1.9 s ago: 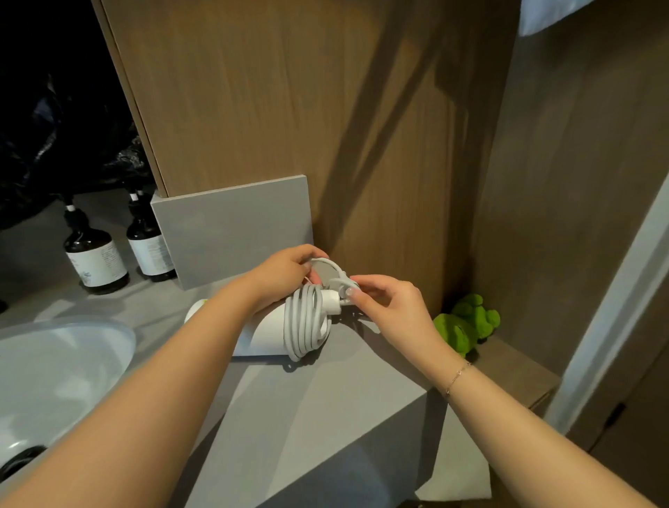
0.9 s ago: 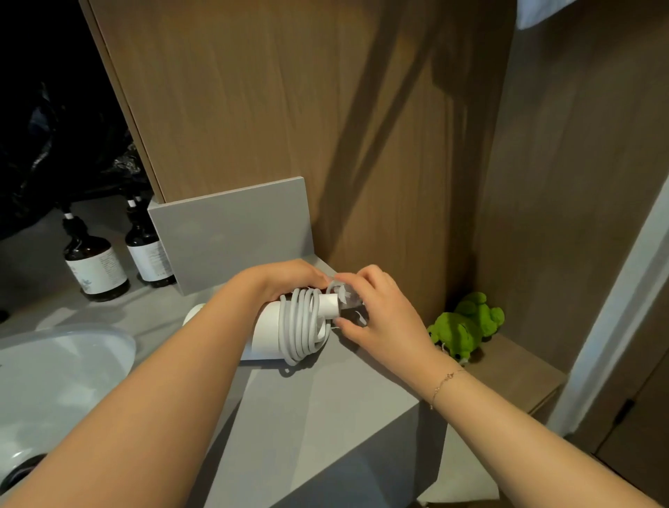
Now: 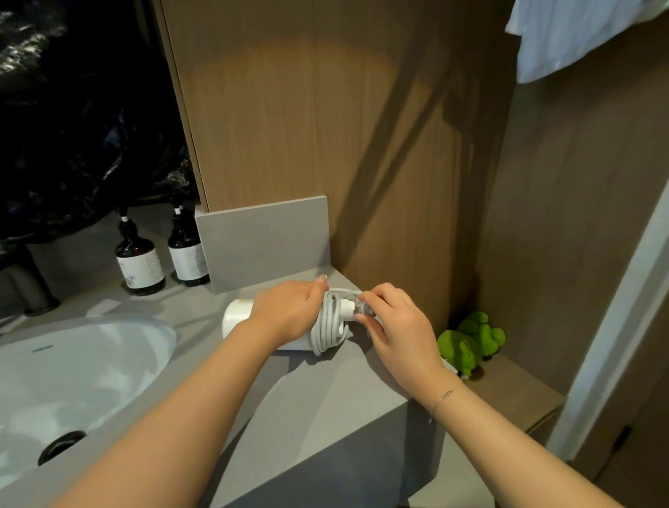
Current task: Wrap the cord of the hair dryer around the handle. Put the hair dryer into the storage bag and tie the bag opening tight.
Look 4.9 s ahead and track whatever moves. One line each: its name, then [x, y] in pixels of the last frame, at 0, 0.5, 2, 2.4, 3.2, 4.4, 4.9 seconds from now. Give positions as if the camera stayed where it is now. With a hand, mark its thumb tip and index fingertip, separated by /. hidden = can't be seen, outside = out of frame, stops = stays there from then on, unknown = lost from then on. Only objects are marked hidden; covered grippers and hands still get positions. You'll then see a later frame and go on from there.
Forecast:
white hair dryer with cord: [298, 327] [299, 329] [294, 287] [268, 283] [269, 286] [255, 292] [255, 292]
left hand: [322, 274]/[326, 293] [346, 275]/[337, 295] [293, 311]/[277, 253] [261, 288]/[241, 250] [224, 243]/[241, 238] [336, 344]/[340, 312] [513, 375]/[514, 349]
right hand: [356, 318]/[359, 301] [358, 312]/[361, 303] [318, 272]/[315, 254] [257, 219]/[248, 219] [264, 230]/[265, 216] [401, 318]/[393, 288] [569, 372]/[549, 344]

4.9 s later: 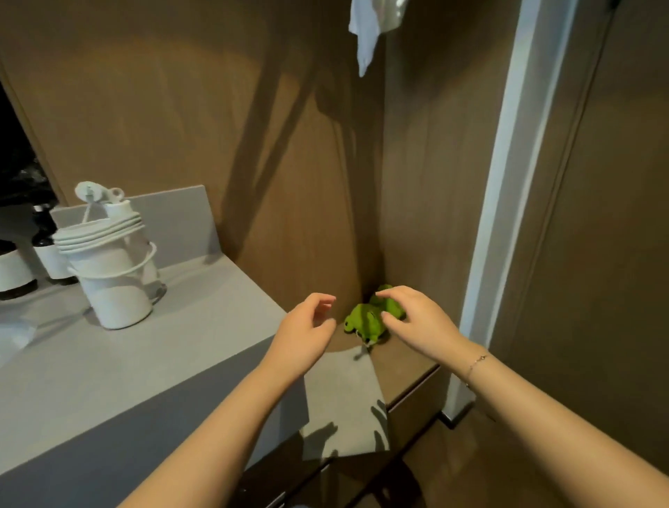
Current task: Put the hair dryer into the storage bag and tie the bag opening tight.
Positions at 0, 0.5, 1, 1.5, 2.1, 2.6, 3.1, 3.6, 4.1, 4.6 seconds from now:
beige drawstring storage bag: [343, 403] [343, 403] [338, 405] [378, 371] [354, 238] [304, 195] [183, 283] [75, 346] outside [47, 366]
left hand: [331, 318]/[337, 297] [317, 283]/[324, 282] [320, 282]/[328, 283] [322, 280]/[329, 283] [283, 217]/[289, 229] [231, 195]/[256, 186] [31, 128]/[76, 152] [39, 198]/[74, 212] outside [16, 265]/[43, 269]
right hand: [382, 310]/[374, 291] [377, 373]/[378, 367] [373, 396]/[381, 398] [376, 328]/[373, 328] [375, 154]/[367, 161] [298, 70]/[288, 74] [226, 191]/[218, 198] [54, 203]/[70, 230] [44, 269]/[38, 280] [103, 198]/[136, 193]

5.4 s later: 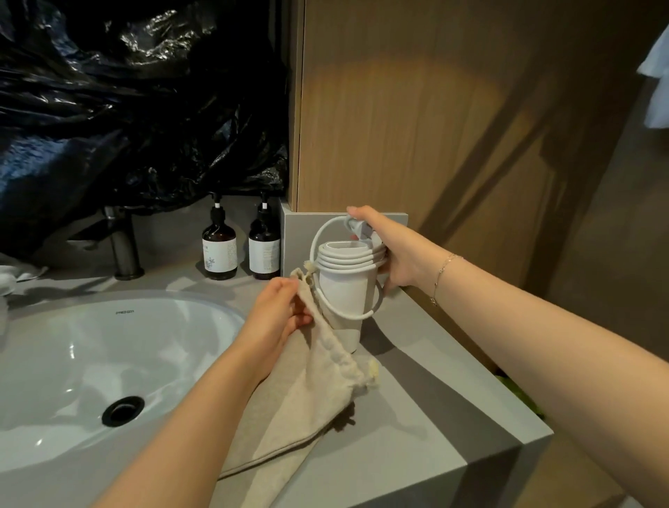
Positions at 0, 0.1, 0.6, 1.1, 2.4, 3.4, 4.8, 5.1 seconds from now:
white hair dryer with cord: [346, 288] [355, 287] [367, 304] [390, 278] [383, 308] [357, 276] [340, 259] [340, 259]
beige drawstring storage bag: [298, 393] [305, 399] [301, 391] [308, 375] [325, 363] [321, 352] [328, 341] [324, 329]
left hand: [296, 281]/[307, 288] [308, 287]/[318, 293] [299, 281]/[311, 287] [315, 280]/[325, 286] [382, 378]/[354, 298] [354, 284]/[341, 268] [313, 276]/[325, 278] [297, 259]/[296, 245]
right hand: [344, 212]/[351, 239] [364, 223]/[363, 247] [417, 261]/[399, 271] [450, 265]/[432, 258] [433, 257]/[415, 267] [370, 205]/[365, 226] [385, 261]/[371, 265] [365, 233]/[366, 247]

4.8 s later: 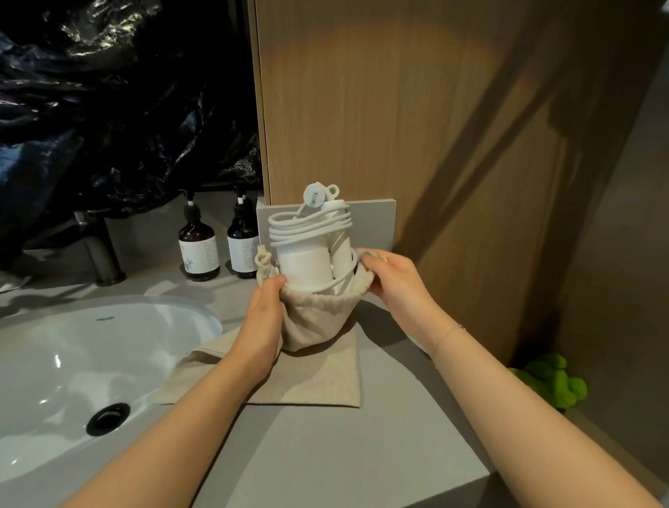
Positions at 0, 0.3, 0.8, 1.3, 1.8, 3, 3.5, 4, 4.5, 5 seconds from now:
beige drawstring storage bag: [303, 346] [299, 332] [297, 313] [292, 250] [286, 240] [304, 255] [314, 265] [309, 263] [298, 253] [302, 266]
left hand: [282, 276]/[300, 276] [262, 258]/[264, 242] [241, 223]/[244, 212] [229, 152]/[245, 144] [213, 130]/[248, 128] [163, 151]/[167, 138] [233, 192]/[233, 205] [236, 166]/[233, 178] [177, 136]/[172, 153] [195, 160]/[177, 168]
right hand: [365, 255]/[351, 259] [344, 224]/[346, 239] [332, 204]/[334, 215] [353, 167]/[347, 178] [356, 138]/[344, 138] [408, 136]/[393, 147] [385, 150]/[359, 149] [354, 142]/[352, 179] [402, 121]/[397, 143] [395, 129]/[396, 152]

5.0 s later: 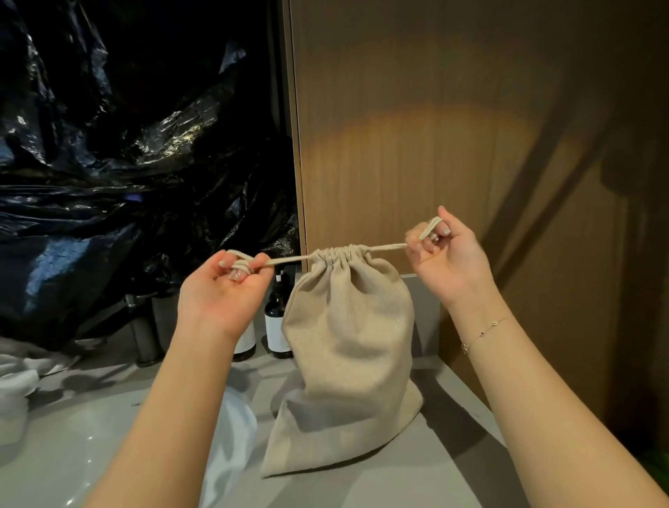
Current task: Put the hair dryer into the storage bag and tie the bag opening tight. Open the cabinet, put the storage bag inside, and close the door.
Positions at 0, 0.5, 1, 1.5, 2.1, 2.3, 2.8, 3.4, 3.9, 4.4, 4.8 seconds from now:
beige drawstring storage bag: [345, 361] [349, 369] [342, 368] [347, 383] [381, 425] [368, 434] [366, 386] [381, 386] stops
left hand: [238, 251]/[221, 263] [357, 270]/[310, 288] [324, 257]/[292, 274] [307, 250]/[341, 267] [297, 368]/[297, 383] [294, 385]/[282, 405] [288, 414]/[291, 407] outside/[358, 486] outside outside outside
right hand: [438, 210]/[442, 235] [420, 197]/[414, 222] [355, 255]/[344, 258] [387, 351]/[372, 345] [413, 363]/[412, 351] [387, 499]/[383, 429] [420, 398]/[412, 364] outside/[477, 459] outside outside outside

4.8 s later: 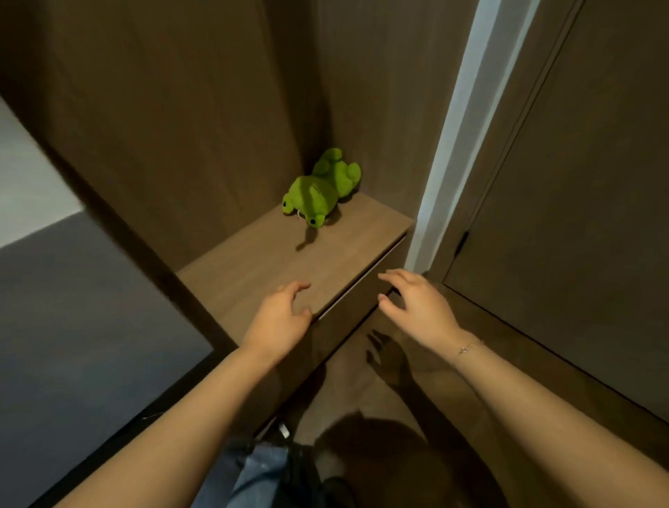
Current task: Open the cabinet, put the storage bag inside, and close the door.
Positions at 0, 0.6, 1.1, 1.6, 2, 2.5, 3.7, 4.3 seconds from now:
wooden cabinet door: [334, 327] [334, 326] [329, 329] [348, 350] [356, 365] [348, 376] [307, 441] [307, 441]
left hand: [309, 304]/[311, 277] [299, 314]/[302, 304] [308, 316]/[303, 298] [307, 319]/[302, 299] [308, 319]/[302, 300] [309, 318]/[301, 300] [302, 346]/[310, 300] outside
right hand: [379, 293]/[378, 271] [349, 320]/[352, 323] [328, 311]/[341, 313] [373, 356]/[361, 359] [384, 392]/[378, 394] [377, 402]/[370, 414] [382, 342]/[381, 305] outside

